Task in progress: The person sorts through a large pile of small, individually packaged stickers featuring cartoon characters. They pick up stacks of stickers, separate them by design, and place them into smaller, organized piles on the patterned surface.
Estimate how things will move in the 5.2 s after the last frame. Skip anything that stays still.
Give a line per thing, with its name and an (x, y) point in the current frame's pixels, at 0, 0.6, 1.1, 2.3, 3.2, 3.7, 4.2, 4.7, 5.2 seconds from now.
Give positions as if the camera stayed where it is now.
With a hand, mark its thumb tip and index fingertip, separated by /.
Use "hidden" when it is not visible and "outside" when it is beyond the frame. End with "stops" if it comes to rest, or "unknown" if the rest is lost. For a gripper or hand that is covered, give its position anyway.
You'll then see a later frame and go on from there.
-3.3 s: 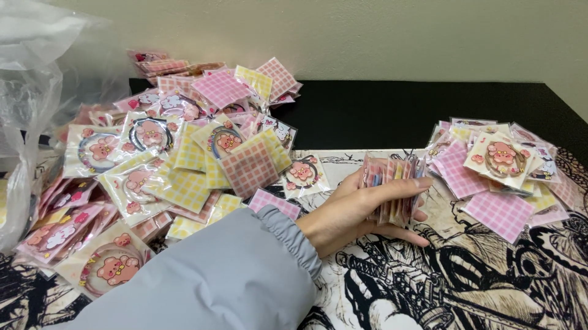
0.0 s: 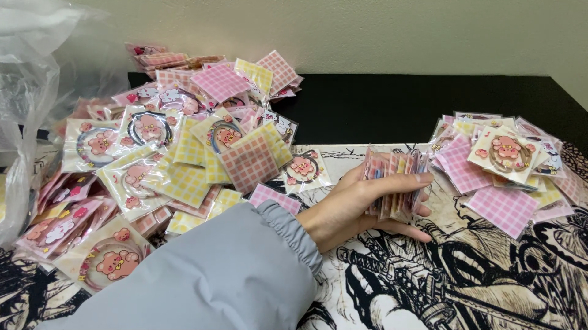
stack of mostly pink sticker packets: (395, 183) (395, 186) (387, 189) (399, 188) (391, 186) (390, 185) (392, 186) (380, 185) (385, 182)
bright pink checkered packet: hidden (418, 189) (410, 185) (500, 147) (426, 139) stops
bunny packet with dark ring: hidden hidden hidden (425, 178) (429, 171) (478, 131) (561, 160) stops
salmon checkered packet: hidden hidden hidden hidden (416, 197) (423, 179) (430, 185) stops
left hand: (427, 181)/(428, 178) (424, 170)/(434, 177) (405, 175)/(416, 186) (421, 176)/(433, 179) (425, 178)/(434, 174) (413, 173)/(423, 169) (419, 177)/(426, 168) (420, 177)/(418, 171) (418, 170)/(423, 167)

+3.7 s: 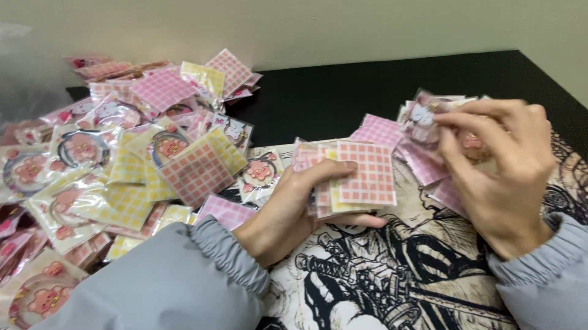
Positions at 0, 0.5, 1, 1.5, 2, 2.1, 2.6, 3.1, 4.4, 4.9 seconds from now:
stack of mostly pink sticker packets: (338, 182) (340, 183) (330, 182) (332, 180) (338, 190) (342, 189) (328, 180) (328, 185) (331, 177) (327, 175)
bunny packet with dark ring: (424, 119) (501, 141) stops
salmon checkered packet: (366, 173) (371, 179) (374, 175) (374, 176) (442, 127) (433, 133) (399, 131) stops
yellow checkered packet: (342, 188) (337, 194) (337, 187) (339, 182) (365, 185) (371, 187) (365, 177) (376, 182) (450, 127) (450, 127)
salmon checkered packet: hidden hidden hidden hidden hidden hidden (324, 175) (333, 178) (374, 176) (382, 167)
left hand: (355, 169)/(372, 162) (360, 172)/(373, 161) (363, 172)/(368, 164) (357, 166)/(371, 160) (357, 172)/(379, 158) (361, 175)/(379, 168) (358, 170)/(373, 146) (369, 183)/(374, 173) (363, 173)/(367, 163) (343, 160)/(363, 150)
right hand: (441, 127)/(453, 116) (400, 167)/(403, 146) (402, 167)/(393, 152) (399, 174)/(394, 149) (463, 126)/(468, 114) (460, 134)/(459, 116) (397, 191)/(402, 159) (408, 192)/(393, 193) (409, 185)/(393, 168) (404, 180)/(385, 174)

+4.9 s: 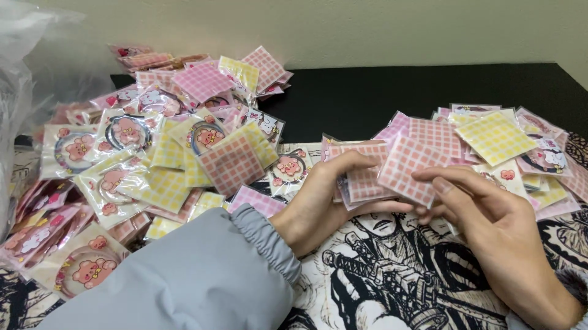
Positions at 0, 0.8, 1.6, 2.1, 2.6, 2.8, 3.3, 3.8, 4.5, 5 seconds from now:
stack of mostly pink sticker packets: (356, 174) (370, 177) (364, 176) (353, 176) (348, 174) (349, 171) (358, 171) (360, 171) (379, 193) (376, 185)
salmon checkered packet: (413, 171) (457, 127) (443, 171) stops
salmon checkered packet: (366, 172) (385, 174) (393, 179) (398, 176) (395, 176) (399, 170) (430, 128) (520, 145) stops
pink bunny packet with blue ring: hidden hidden (346, 177) (345, 176) (347, 181) (355, 175) (368, 174) (365, 173) (381, 190) (380, 184)
left hand: (377, 161)/(395, 151) (382, 154)/(400, 158) (394, 166)/(402, 174) (387, 165)/(393, 170) (379, 154)/(393, 162) (359, 164)/(358, 160) (365, 162)/(393, 158) (372, 152)/(401, 161) (409, 187)/(408, 191) (430, 185)/(403, 226)
right hand: (437, 185)/(415, 178) (469, 180)/(465, 130) (455, 188)/(450, 141) (444, 190)/(426, 180) (442, 189)/(421, 181) (450, 182)/(423, 176) (475, 171)/(463, 135) (487, 173)/(496, 113) (388, 252)/(392, 209) (386, 264)/(368, 241)

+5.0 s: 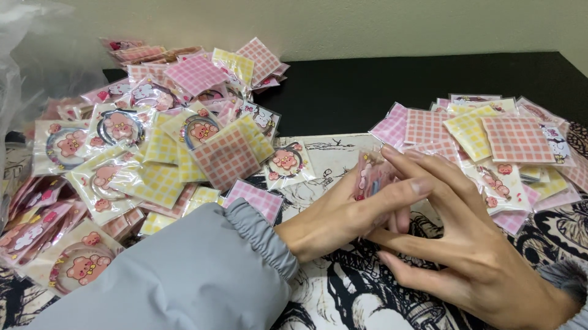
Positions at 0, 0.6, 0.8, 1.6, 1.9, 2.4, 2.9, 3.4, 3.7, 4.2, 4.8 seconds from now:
stack of mostly pink sticker packets: (375, 183) (375, 176) (366, 169) (364, 169) (373, 171) (376, 169) (377, 175) (397, 169) (396, 170) (386, 166) hidden
pink bunny packet with blue ring: (379, 182) (384, 179) (390, 168) (432, 149) (525, 103) (497, 109) stops
salmon checkered packet: hidden hidden (350, 169) (366, 168) (375, 171) (383, 164) (381, 169) (400, 153) (399, 160) (418, 155) (511, 98)
pink bear and bunny packet: hidden hidden hidden hidden hidden hidden hidden hidden hidden (367, 157) (403, 160)
left hand: (430, 183)/(402, 224) (390, 151)/(418, 156) (380, 147)/(398, 164) (364, 137)/(411, 159) (373, 137)/(417, 157) (378, 136)/(420, 150) (373, 135)/(426, 140) (400, 172)/(414, 180) (401, 176)/(404, 194) (399, 169)/(399, 187) (390, 155)/(396, 191)
right hand: (385, 263)/(367, 240) (392, 241)/(371, 204) (410, 217)/(393, 204) (481, 170)/(463, 144) (518, 161)/(541, 115) (439, 199)/(413, 184) (429, 211)/(395, 198) (460, 183)/(428, 175) (469, 171)/(436, 177) (484, 171)/(446, 174) (501, 167)/(517, 116)

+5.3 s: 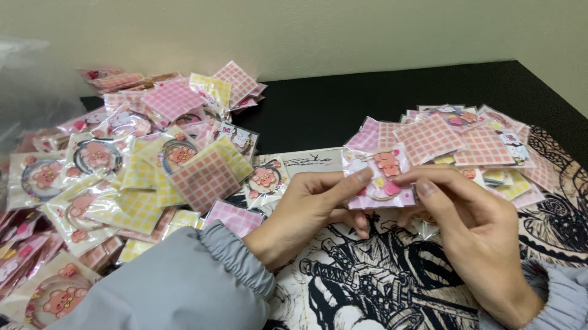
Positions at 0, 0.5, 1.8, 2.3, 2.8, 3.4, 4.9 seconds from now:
pink bear and bunny packet: (379, 176) (380, 183) (517, 98) (430, 176) stops
cream bear packet with dark ring: (265, 178) (265, 178) (265, 178) (265, 178) (265, 178) (306, 205) (321, 110)
bunch of salmon and yellow checkered packets: (208, 175) (208, 175) (208, 175) (208, 175) (208, 175) (246, 191) (255, 119)
left hand: (366, 179)/(382, 197) (369, 183)/(382, 192) (359, 172)/(380, 174) (355, 167)/(372, 198) (246, 73)/(246, 118) (231, 226)/(242, 162) (238, 96)/(296, 103)
right hand: (421, 185)/(399, 180) (413, 196)/(387, 196) (481, 173)/(490, 110) (388, 193)/(375, 176) (291, 206)/(278, 182) (302, 206)/(307, 188) (297, 145)/(295, 101)

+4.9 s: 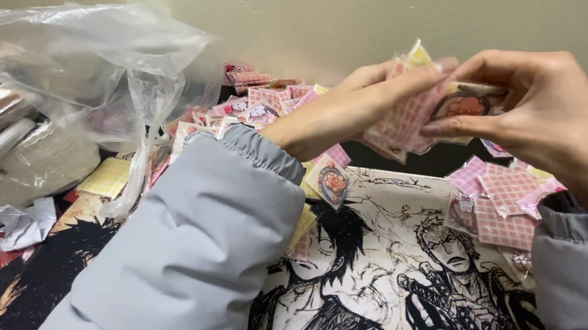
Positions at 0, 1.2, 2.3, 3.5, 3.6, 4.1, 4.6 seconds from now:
cream bear packet with dark ring: (462, 110) (423, 129) (443, 107) hidden hidden hidden hidden
bunch of salmon and yellow checkered packets: (407, 105) (405, 108) (421, 107) (333, 79) (332, 90) (362, 126) (316, 63)
cream bear packet with blue ring: (332, 181) (332, 181) (332, 181) (347, 192) (354, 188) (377, 124) (326, 62)
pink checkered packet: hidden hidden hidden (341, 152) (341, 152) (341, 152) (338, 166)
left hand: (439, 72)/(447, 97) (434, 115)/(432, 105) (436, 63)/(438, 72) (339, 47)/(343, 61) (338, 63)/(357, 66) (406, 121)/(410, 143) (353, 38)/(349, 30)
right hand: (429, 138)/(436, 98) (386, 176)/(385, 48) (386, 154)/(390, 66) (348, 199)/(351, 173) (362, 194)/(356, 180) (393, 124)/(407, 89) (340, 197)/(341, 148)

